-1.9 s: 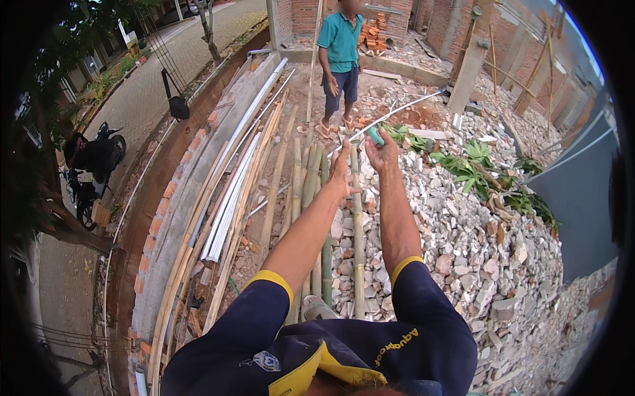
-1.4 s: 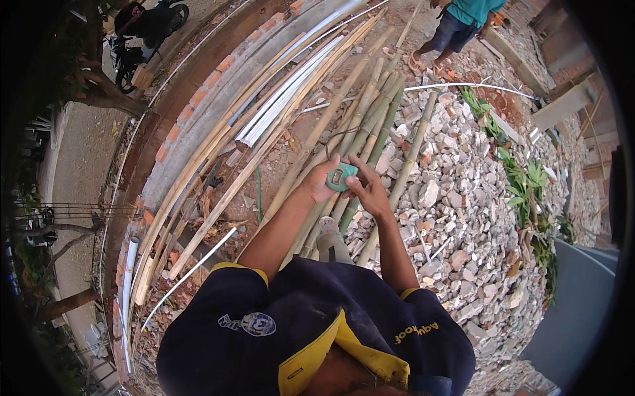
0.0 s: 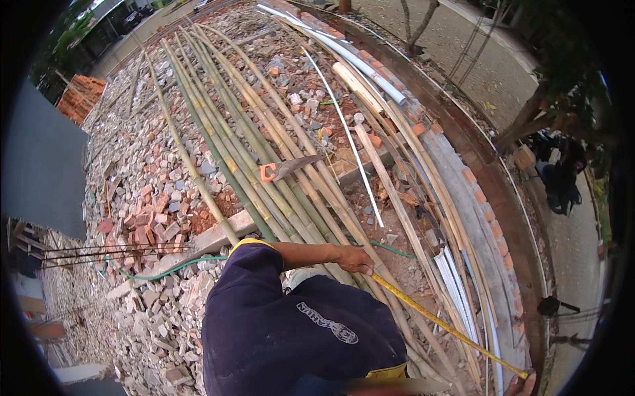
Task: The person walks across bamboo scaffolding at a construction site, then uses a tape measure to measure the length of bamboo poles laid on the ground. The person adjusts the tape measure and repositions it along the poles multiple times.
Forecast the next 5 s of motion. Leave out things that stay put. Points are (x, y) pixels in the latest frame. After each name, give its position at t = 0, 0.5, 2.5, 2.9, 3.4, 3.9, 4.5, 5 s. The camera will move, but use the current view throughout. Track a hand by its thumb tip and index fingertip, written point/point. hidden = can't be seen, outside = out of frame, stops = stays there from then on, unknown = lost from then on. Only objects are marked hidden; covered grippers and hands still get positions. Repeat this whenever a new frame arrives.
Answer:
pink and green tape measure with yellow blade: (529, 379) outside (354, 365) (338, 367) (351, 387) (362, 394) stops
left hand: (368, 274)/(367, 273) (355, 233)/(351, 233) (366, 367)/(367, 362) (361, 378)/(362, 374) (370, 369)/(369, 364) (381, 282)/(386, 276) (382, 298)/(385, 293) (383, 294)/(387, 288)
right hand: (529, 378)/(534, 367) outside (352, 355)/(353, 351) (330, 348)/(332, 343) (345, 375)/(347, 370) (358, 386)/(359, 383) stops

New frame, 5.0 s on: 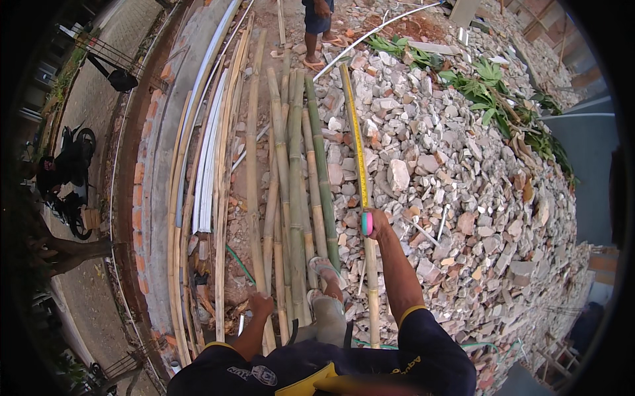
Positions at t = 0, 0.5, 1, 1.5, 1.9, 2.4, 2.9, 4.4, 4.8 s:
pink and green tape measure with yellow blade: (367, 224) (368, 228) (373, 298) (380, 379) outside outside outside outside outside
left hand: (269, 298)/(262, 296) (266, 296)/(259, 293) (263, 294)/(257, 289) (217, 278)/(213, 275) (199, 277)/(194, 277) (299, 300)/(293, 292) (372, 294)/(370, 290) outside outside
right hand: (364, 208)/(359, 211) (365, 214)/(361, 219) (372, 285)/(371, 289) (381, 370)/(378, 371) outside outside outside outside outside

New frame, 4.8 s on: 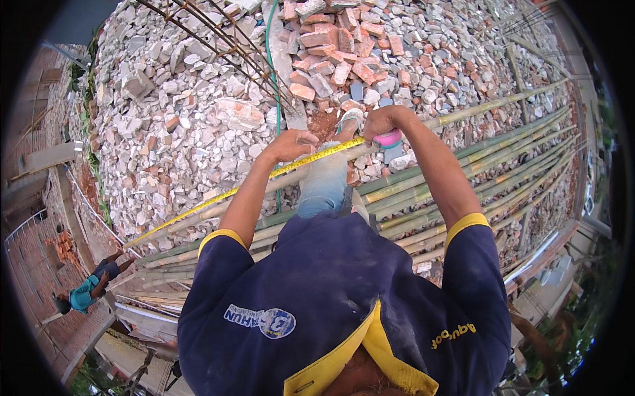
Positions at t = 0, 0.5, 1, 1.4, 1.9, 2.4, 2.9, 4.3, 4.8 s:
pink and green tape measure with yellow blade: (388, 138) (390, 104) (433, 98) (458, 96) (474, 95) (465, 98) (451, 111) (461, 130) (439, 155)
left hand: (310, 150)/(314, 142) (325, 132)/(325, 130) (322, 138)/(321, 136) (321, 150)/(321, 147) (321, 151)/(320, 149) (389, 119)/(386, 114) (407, 124)/(401, 126) (406, 149)/(401, 148) (393, 158)/(395, 158)
right hand: (370, 145)/(373, 139) (377, 108)/(376, 110) (420, 96)/(420, 100) (447, 96)/(446, 100) (460, 95)/(459, 99) (452, 99)/(450, 102) (444, 113)/(441, 117) (453, 134)/(452, 134) (444, 146)/(439, 147)

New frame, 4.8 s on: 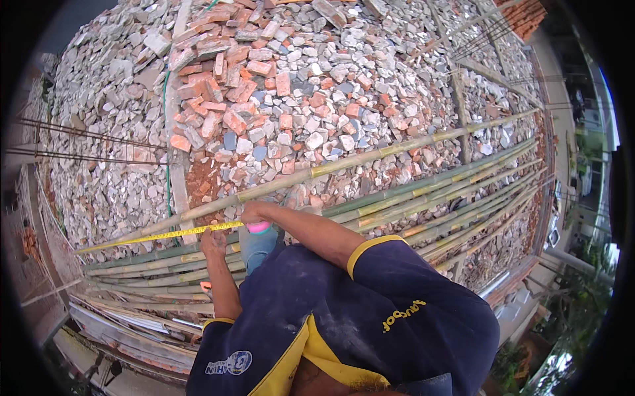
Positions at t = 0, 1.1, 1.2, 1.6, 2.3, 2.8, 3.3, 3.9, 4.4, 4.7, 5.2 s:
pink and green tape measure with yellow blade: (258, 226) (275, 217) (277, 221) (280, 219) (290, 213) (300, 198) (361, 183) (433, 161) (453, 163) (456, 166) (483, 166)
left hand: (206, 227)/(210, 226) (225, 217)/(226, 217) (227, 218)/(229, 218) (229, 221)/(231, 222) (238, 215)/(241, 216) (250, 207)/(251, 210) (237, 210)/(242, 211) (218, 209)/(225, 212) (210, 210)/(213, 213) (209, 210)/(213, 213) (206, 214)/(208, 216)
right hand: (247, 222)/(250, 220) (256, 204)/(261, 212) (257, 210)/(266, 214) (261, 215)/(267, 213) (278, 210)/(281, 212) (288, 200)/(290, 201) (348, 185)/(353, 187) (422, 168)/(422, 170) (438, 169)/(436, 169) (441, 171)/(439, 170) (470, 169)/(467, 164)

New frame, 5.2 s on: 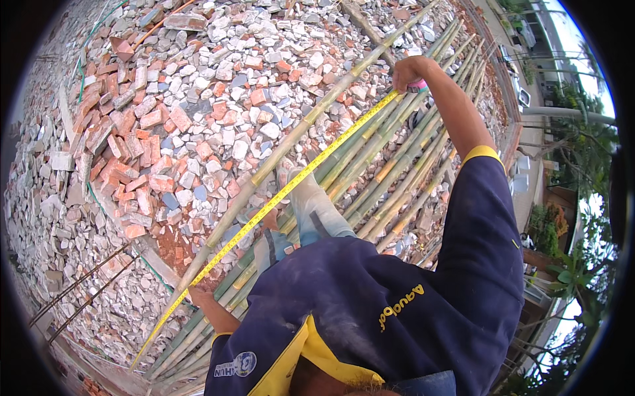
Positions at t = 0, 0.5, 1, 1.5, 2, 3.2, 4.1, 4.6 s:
pink and green tape measure with yellow blade: (416, 84) (420, 58) (446, 40) (444, 35) (425, 43) (419, 34) (428, 21) (428, 17)
left hand: (188, 284)/(192, 285) (179, 288)/(183, 288) (177, 286)/(180, 291) (184, 278)/(185, 285) (295, 130)/(286, 131) (300, 135)/(297, 137) (283, 131)/(279, 134) (286, 128)/(283, 130)
right hand: (403, 94)/(397, 90) (409, 67)/(402, 64) (437, 48)/(432, 45) (434, 44)/(429, 42) (417, 47)/(414, 44) (411, 39)/(405, 38) (420, 24)/(415, 23) (418, 21)/(415, 21)

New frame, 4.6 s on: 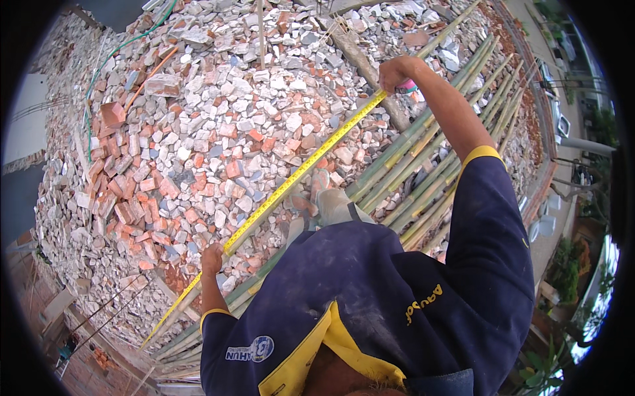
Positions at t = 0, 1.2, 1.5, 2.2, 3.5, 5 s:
pink and green tape measure with yellow blade: (406, 84) (435, 71) (436, 75) (439, 78) (414, 83) (382, 115)
left hand: (220, 249)/(220, 249) (220, 248)/(220, 248) (220, 249)/(220, 249) (222, 250)/(222, 250) (240, 229)/(232, 225) (360, 165)/(356, 165)
right hand: (390, 92)/(389, 90) (424, 77)/(423, 74) (426, 79)/(423, 76) (430, 85)/(426, 81) (403, 92)/(403, 88) (372, 118)/(373, 119)

